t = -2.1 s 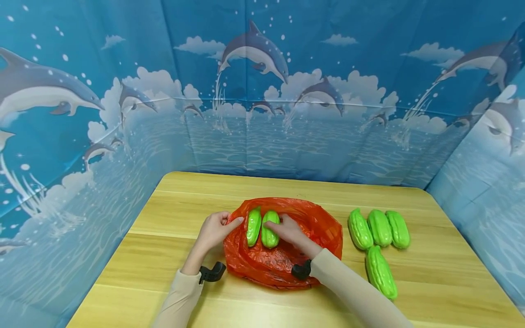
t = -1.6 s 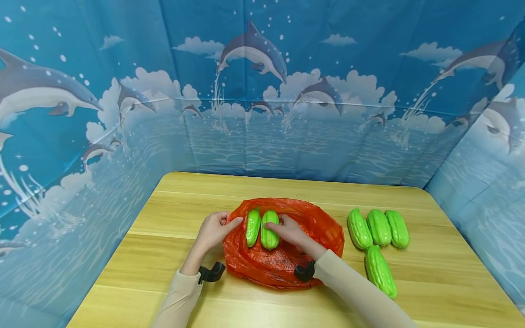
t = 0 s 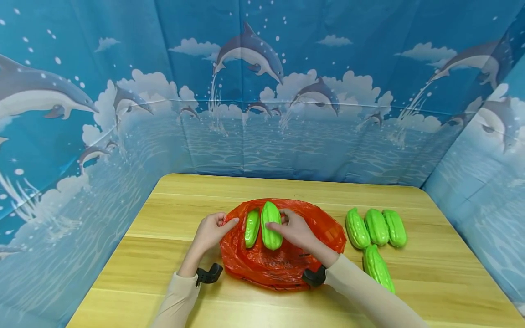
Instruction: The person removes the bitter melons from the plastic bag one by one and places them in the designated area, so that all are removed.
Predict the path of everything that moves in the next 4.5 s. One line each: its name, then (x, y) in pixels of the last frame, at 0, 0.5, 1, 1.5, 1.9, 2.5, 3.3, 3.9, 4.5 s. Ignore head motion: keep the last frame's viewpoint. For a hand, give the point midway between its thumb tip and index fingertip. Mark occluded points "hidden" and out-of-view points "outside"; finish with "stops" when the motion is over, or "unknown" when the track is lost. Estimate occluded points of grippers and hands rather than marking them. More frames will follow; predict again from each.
green bitter melon: (272, 226) (275, 223) (279, 220) (290, 218) (299, 215) (316, 214) (341, 212) (365, 219) (388, 231)
right hand: (279, 219) (282, 215) (287, 212) (298, 209) (308, 206) (327, 203) (354, 205) (380, 212) (401, 224)

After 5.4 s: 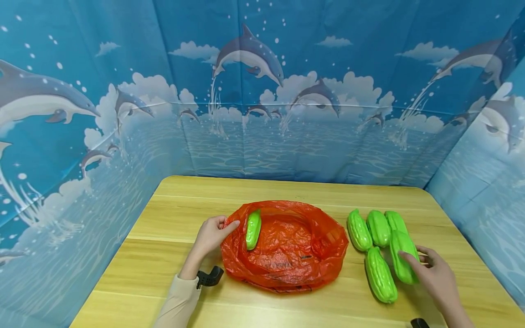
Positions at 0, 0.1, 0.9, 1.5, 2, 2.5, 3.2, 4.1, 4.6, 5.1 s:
green bitter melon: (404, 257) (405, 259) (404, 268) (402, 273) stops
right hand: (418, 250) (418, 251) (418, 259) (415, 264) (412, 263) (410, 262) (413, 249) (392, 221) (363, 211) (335, 208)

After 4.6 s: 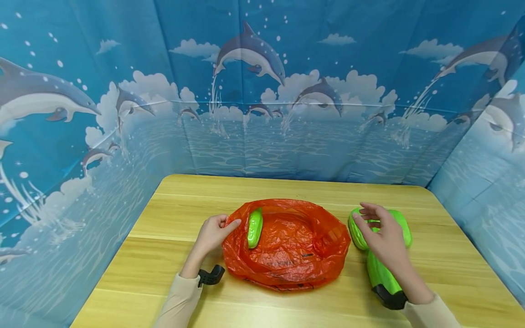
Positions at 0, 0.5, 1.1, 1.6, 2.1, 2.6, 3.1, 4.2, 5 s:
right hand: (365, 210) (337, 207) (311, 208) (294, 211) (281, 217) (276, 218) (274, 221) (263, 217) (262, 218)

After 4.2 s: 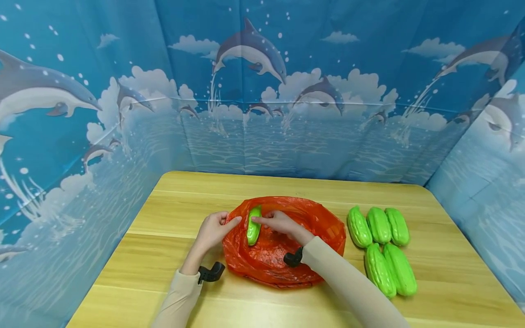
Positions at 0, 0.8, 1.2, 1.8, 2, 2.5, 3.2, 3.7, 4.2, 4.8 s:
green bitter melon: (254, 226) (254, 226) (254, 226) (256, 228) (260, 229) (264, 228) (268, 227) (279, 221) (293, 217) (319, 213)
right hand: (266, 220) (265, 221) (264, 222) (267, 223) (269, 223) (272, 222) (275, 220) (286, 213) (300, 209) (329, 204)

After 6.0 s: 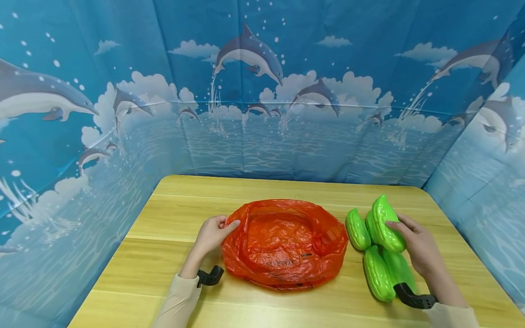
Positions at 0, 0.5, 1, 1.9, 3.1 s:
green bitter melon: (387, 225) (404, 241) (416, 253) (417, 266) hidden
right hand: (399, 217) (412, 233) (428, 243) (431, 259) unknown

